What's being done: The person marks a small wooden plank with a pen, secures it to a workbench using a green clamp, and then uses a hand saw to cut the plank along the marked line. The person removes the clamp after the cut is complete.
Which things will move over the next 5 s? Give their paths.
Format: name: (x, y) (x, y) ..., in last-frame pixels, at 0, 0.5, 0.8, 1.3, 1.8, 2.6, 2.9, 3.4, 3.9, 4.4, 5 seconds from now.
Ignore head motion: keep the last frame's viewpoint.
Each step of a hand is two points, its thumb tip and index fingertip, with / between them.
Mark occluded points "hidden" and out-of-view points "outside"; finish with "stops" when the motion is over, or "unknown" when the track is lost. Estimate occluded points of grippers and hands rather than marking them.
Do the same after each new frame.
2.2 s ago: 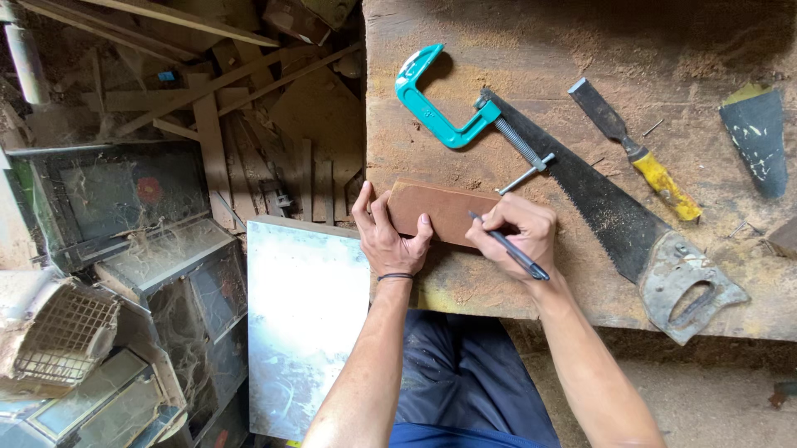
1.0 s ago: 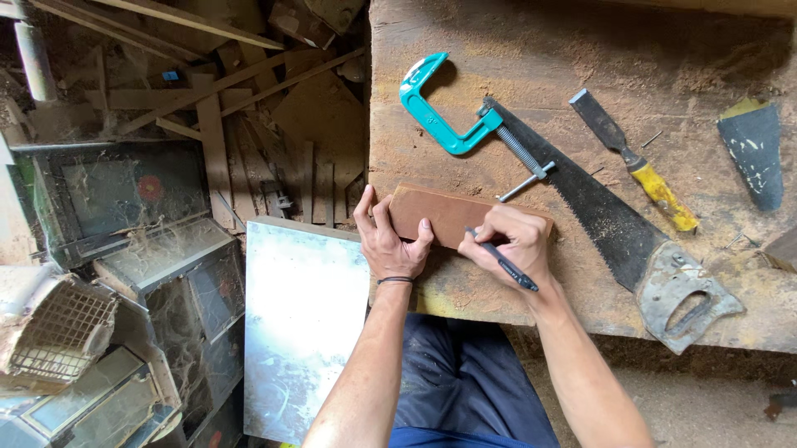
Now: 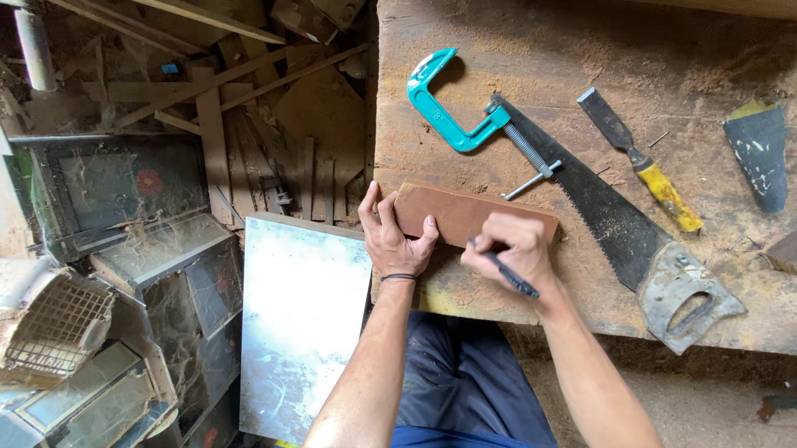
black pen: (504, 269) (506, 272) (501, 269) (495, 266) (492, 265) (495, 271) (481, 285) (525, 256) (523, 236) (525, 238) (516, 269)
right hand: (470, 243)/(482, 250) (471, 249)/(485, 253) (469, 242)/(478, 246) (465, 241)/(483, 241) (466, 238)/(483, 241) (464, 244)/(477, 247) (455, 265)/(469, 266) (486, 237)/(499, 236) (485, 214)/(497, 216) (484, 220)/(498, 222) (476, 249)/(490, 249)

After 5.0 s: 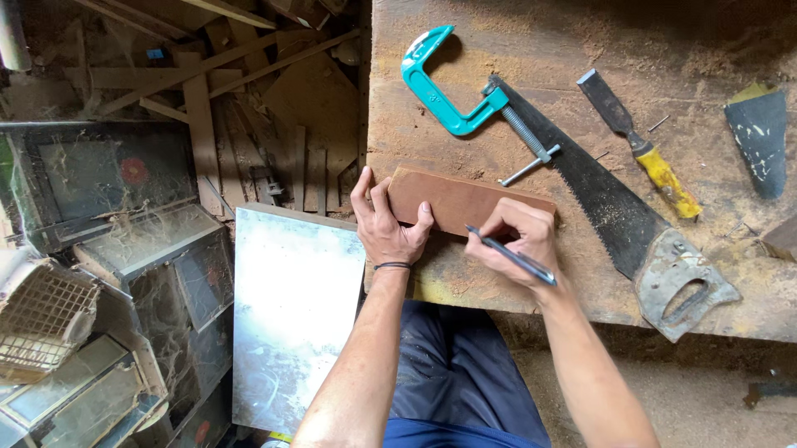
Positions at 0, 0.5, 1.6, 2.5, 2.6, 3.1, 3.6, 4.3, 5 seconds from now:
black pen: (512, 255) (502, 259) (503, 250) (535, 225) (525, 233) (501, 260) stops
right hand: (471, 235)/(485, 235) (466, 239)/(479, 242) (464, 227)/(481, 229) (523, 207)/(516, 225) (483, 227)/(495, 233) (463, 230)/(482, 237) (462, 235)/(481, 240) stops

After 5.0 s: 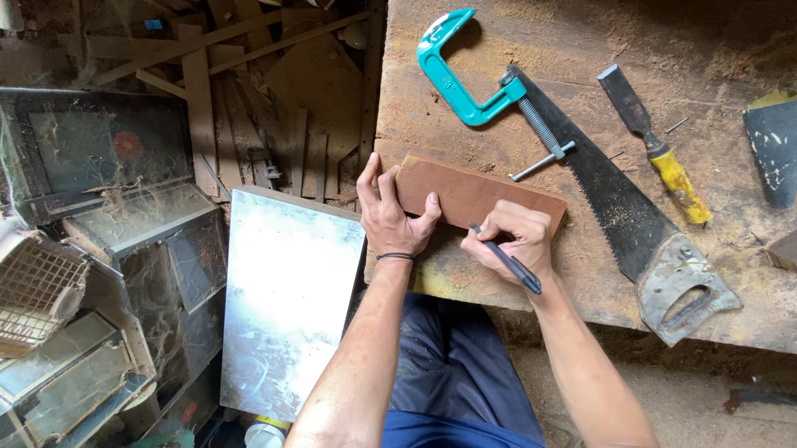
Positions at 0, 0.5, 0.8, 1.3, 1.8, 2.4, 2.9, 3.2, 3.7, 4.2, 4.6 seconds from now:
black pen: (507, 260) (512, 249) (517, 236) (550, 196) (659, 181) (664, 165) (696, 145) (752, 155) stops
small reddish-brown wooden plank: (478, 202) (477, 200) (473, 201) (477, 202) (504, 222) (527, 235) (527, 235) (527, 235) (527, 235) (527, 235) (556, 220)
green C-clamp: (455, 93) (455, 93) (455, 93) (455, 93) (455, 93) (484, 91) (481, 93) (470, 77) (432, 159) (401, 169) (403, 117)
left hand: (438, 190)/(396, 167) (440, 190)/(398, 167) (440, 192)/(398, 169) (441, 192)/(402, 165) (433, 177)/(408, 160) (511, 137)/(505, 114) (506, 126)/(498, 104) (501, 118)/(483, 94) (438, 147)/(446, 118) (419, 179)/(402, 194) (511, 233)/(515, 168)
right hand: (469, 232)/(485, 237) (474, 223)/(491, 226) (480, 208)/(496, 212) (526, 212)/(556, 167) (627, 187)/(676, 161) (655, 186)/(701, 163) (591, 169)/(587, 155) (617, 173)/(594, 101) (472, 179)/(464, 156) (463, 143)/(450, 121) (456, 105)/(453, 85)

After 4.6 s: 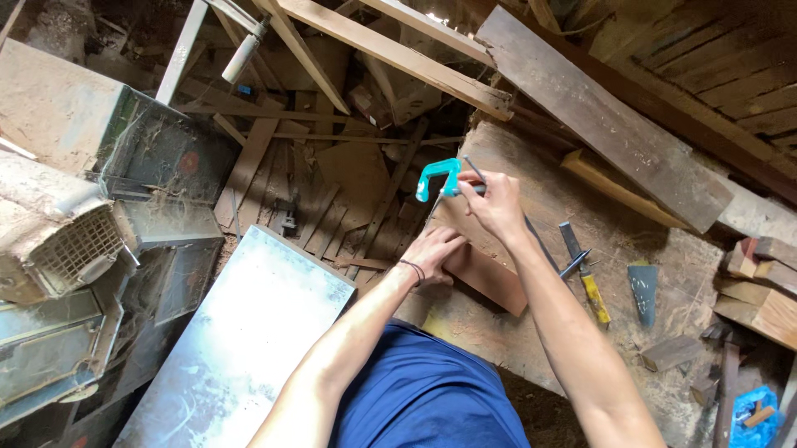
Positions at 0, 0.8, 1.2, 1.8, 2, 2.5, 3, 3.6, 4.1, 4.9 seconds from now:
small reddish-brown wooden plank: (482, 274) (448, 262) (438, 274) (431, 277) (428, 288) (426, 298) (423, 301) (415, 300) stops
green C-clamp: (440, 174) (417, 222) (415, 247) (423, 251) (423, 254) (422, 261) (414, 261) (405, 264) (401, 261) (403, 255)
left hand: (449, 281)/(466, 238) (433, 303)/(412, 261) (438, 311)/(409, 279) (416, 278)/(398, 275) (421, 281)/(410, 275) (430, 284)/(413, 282) (427, 286)/(409, 282) (415, 292)/(405, 279) (411, 291)/(403, 280) (402, 264)/(407, 260)
right hand: (461, 183)/(460, 174) (428, 212)/(423, 204) (426, 238)/(420, 230) (448, 255)/(432, 251) (453, 263)/(437, 259) (448, 279)/(437, 275) (439, 274)/(445, 270) (415, 260)/(424, 256) (411, 267)/(419, 261) (413, 261)/(422, 264)

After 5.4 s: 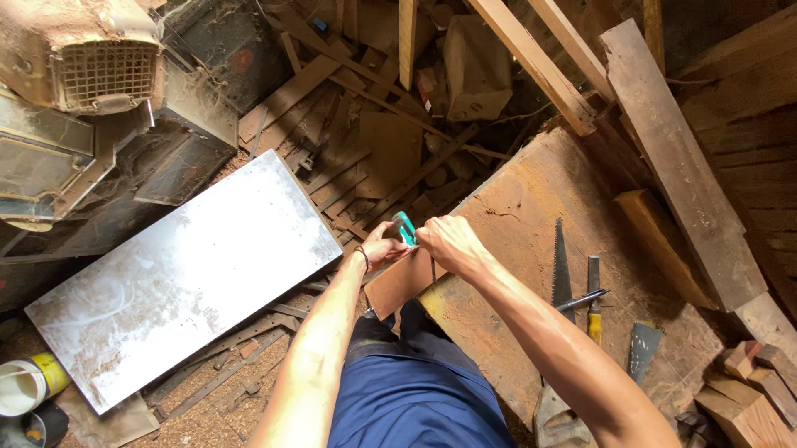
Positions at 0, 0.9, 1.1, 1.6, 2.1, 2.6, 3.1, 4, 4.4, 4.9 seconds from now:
green C-clamp: (406, 228) (408, 234) (415, 240) (416, 245) (414, 244) (414, 245) (414, 247) (423, 245) (421, 246) (417, 242)
left hand: (405, 245)/(398, 224) (403, 243)/(403, 248) (414, 248)/(417, 255) (412, 277)/(407, 241) (403, 281)/(400, 233) (399, 286)/(396, 238) (403, 263)/(392, 221) (430, 267)/(431, 252) (429, 266)/(432, 256) (412, 256)/(397, 251)
right hand: (430, 238)/(440, 243) (434, 237)/(430, 234) (448, 249)/(440, 248) (444, 257)/(440, 259) (443, 259)/(442, 262) (442, 259)/(439, 260) (442, 258)/(442, 258) (445, 265)/(439, 255) (441, 259)/(424, 236) (443, 261)/(443, 254)

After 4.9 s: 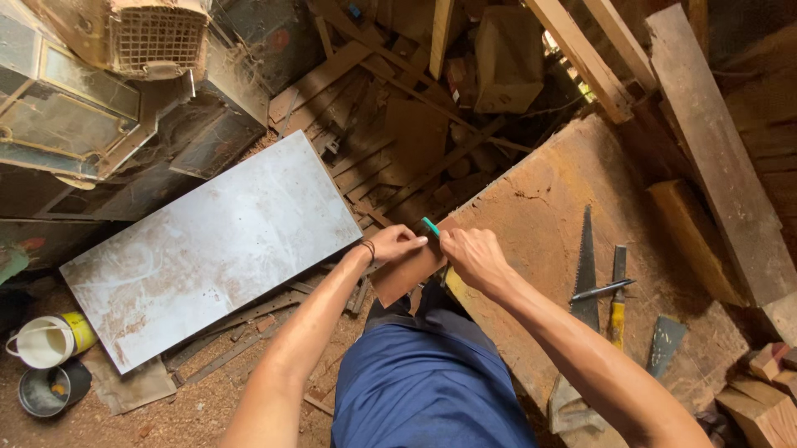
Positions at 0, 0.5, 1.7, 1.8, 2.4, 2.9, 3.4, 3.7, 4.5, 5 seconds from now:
green C-clamp: (431, 228) (429, 227) (430, 222) (431, 218) (430, 226) (427, 221) (429, 209) (435, 224) (432, 215) (430, 225)
left hand: (426, 242)/(411, 238) (425, 243)/(420, 239) (434, 240)/(446, 213) (439, 247)/(443, 232) (434, 248)/(446, 236) (434, 247)/(443, 236) (438, 245)/(447, 227) (439, 246)/(452, 231) (440, 245)/(444, 233) (434, 245)/(446, 228)
right hand: (456, 246)/(456, 239) (452, 242)/(454, 239) (451, 245)/(449, 236) (450, 243)/(449, 235) (443, 241)/(450, 241) (449, 236)/(451, 235) (458, 229)/(416, 196) (468, 228)/(443, 209) (449, 267)/(437, 230) (433, 241)/(446, 218)

